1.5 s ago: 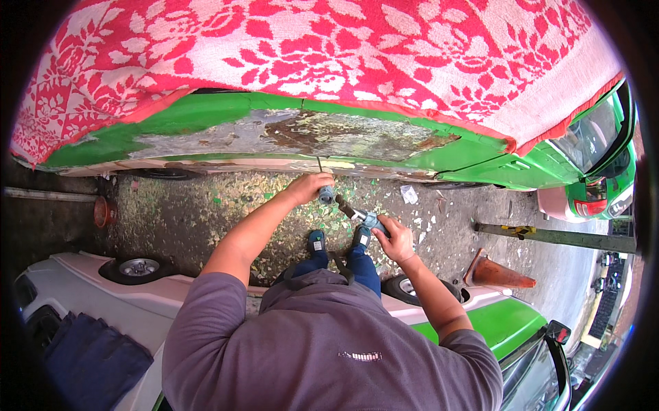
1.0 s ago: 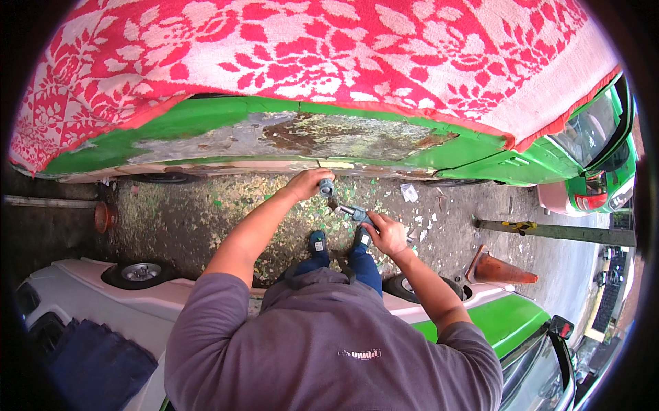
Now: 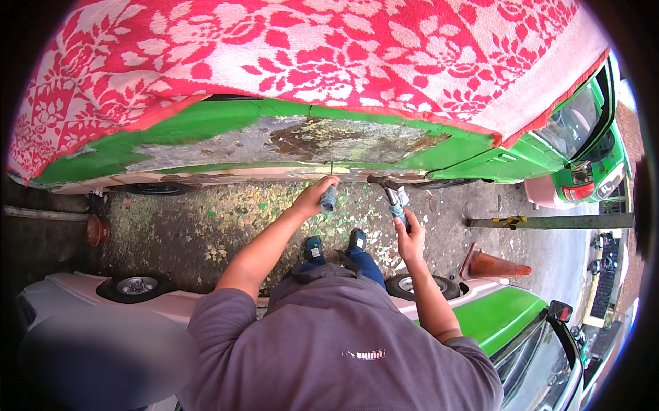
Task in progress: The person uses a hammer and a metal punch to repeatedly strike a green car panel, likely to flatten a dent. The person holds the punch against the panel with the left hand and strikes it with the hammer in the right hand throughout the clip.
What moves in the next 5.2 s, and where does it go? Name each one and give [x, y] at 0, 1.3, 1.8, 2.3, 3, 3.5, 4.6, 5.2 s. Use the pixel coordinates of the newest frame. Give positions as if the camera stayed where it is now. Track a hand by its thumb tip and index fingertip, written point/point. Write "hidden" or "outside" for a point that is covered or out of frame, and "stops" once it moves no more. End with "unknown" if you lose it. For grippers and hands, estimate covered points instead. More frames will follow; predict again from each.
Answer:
hammer with blue-wrapped handle: [395, 203] [371, 214] [369, 229] [385, 217] [395, 214] [396, 212] [374, 204] [375, 193]
metal punch with blue grip: [328, 195] [339, 183] [347, 183] [334, 195] [325, 192] [323, 191] [334, 175] [342, 175]
left hand: [331, 199]/[335, 184] [342, 184]/[346, 172] [343, 185]/[349, 174] [335, 199]/[345, 187] [327, 197]/[335, 188] [323, 196]/[334, 188] [343, 181]/[342, 170] [347, 179]/[344, 171]
right hand: [395, 219]/[401, 211] [373, 230]/[381, 219] [364, 245]/[374, 236] [385, 231]/[391, 224] [395, 228]/[399, 222] [397, 226]/[400, 220] [377, 221]/[384, 209] [379, 213]/[385, 200]

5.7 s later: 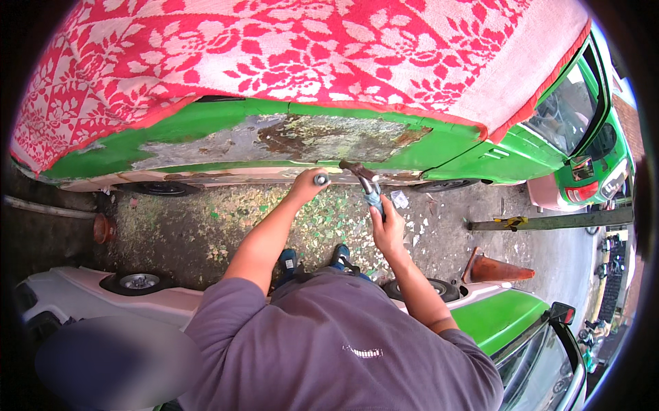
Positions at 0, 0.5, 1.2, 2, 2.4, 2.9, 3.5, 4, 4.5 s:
hammer with blue-wrapped handle: [371, 193] [382, 195] [381, 198] [354, 194] [349, 190] [351, 186] [351, 183] [377, 181] [383, 184]
metal punch with blue grip: [320, 179] [319, 188] [306, 179] [315, 172] [316, 169] [316, 167] [319, 163] [308, 182] [314, 185]
left hand: [330, 182]/[326, 176] [328, 190]/[328, 182] [319, 183]/[320, 175] [325, 178]/[325, 170] [328, 173]/[328, 168] [326, 173]/[328, 164] [329, 171]/[329, 162] [317, 186]/[317, 178] [325, 186]/[324, 179]
right hand: [370, 208]/[380, 196] [381, 210]/[390, 200] [381, 212]/[389, 202] [360, 211]/[367, 197] [352, 206]/[359, 191] [357, 201]/[364, 188] [359, 199]/[366, 187] [375, 197]/[384, 184] [385, 200]/[391, 190]

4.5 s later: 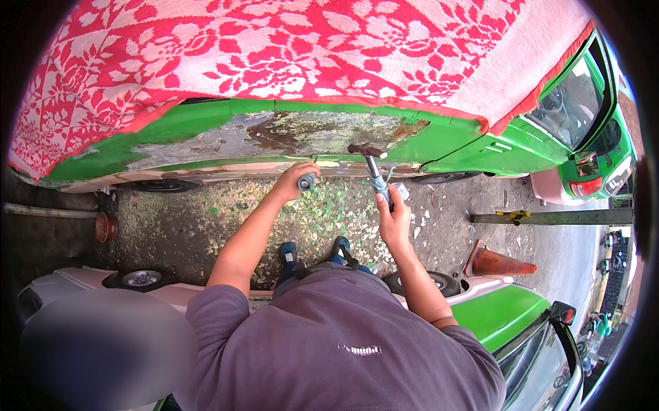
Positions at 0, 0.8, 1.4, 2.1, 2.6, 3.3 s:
hammer with blue-wrapped handle: [377, 180] [377, 190] [344, 185] [341, 189] [354, 197] [396, 192]
metal punch with blue grip: [307, 181] [306, 163] [313, 163] [313, 171] [318, 203] [310, 167]
left hand: [318, 181]/[317, 174] [319, 166]/[313, 158] [322, 169]/[320, 154] [322, 172]/[321, 159] [327, 201]/[326, 191] [321, 172]/[320, 160]
right hand: [378, 196]/[386, 186] [378, 206]/[385, 196] [354, 204]/[361, 189] [347, 203]/[354, 190] [360, 211]/[365, 201] [397, 207]/[400, 200]

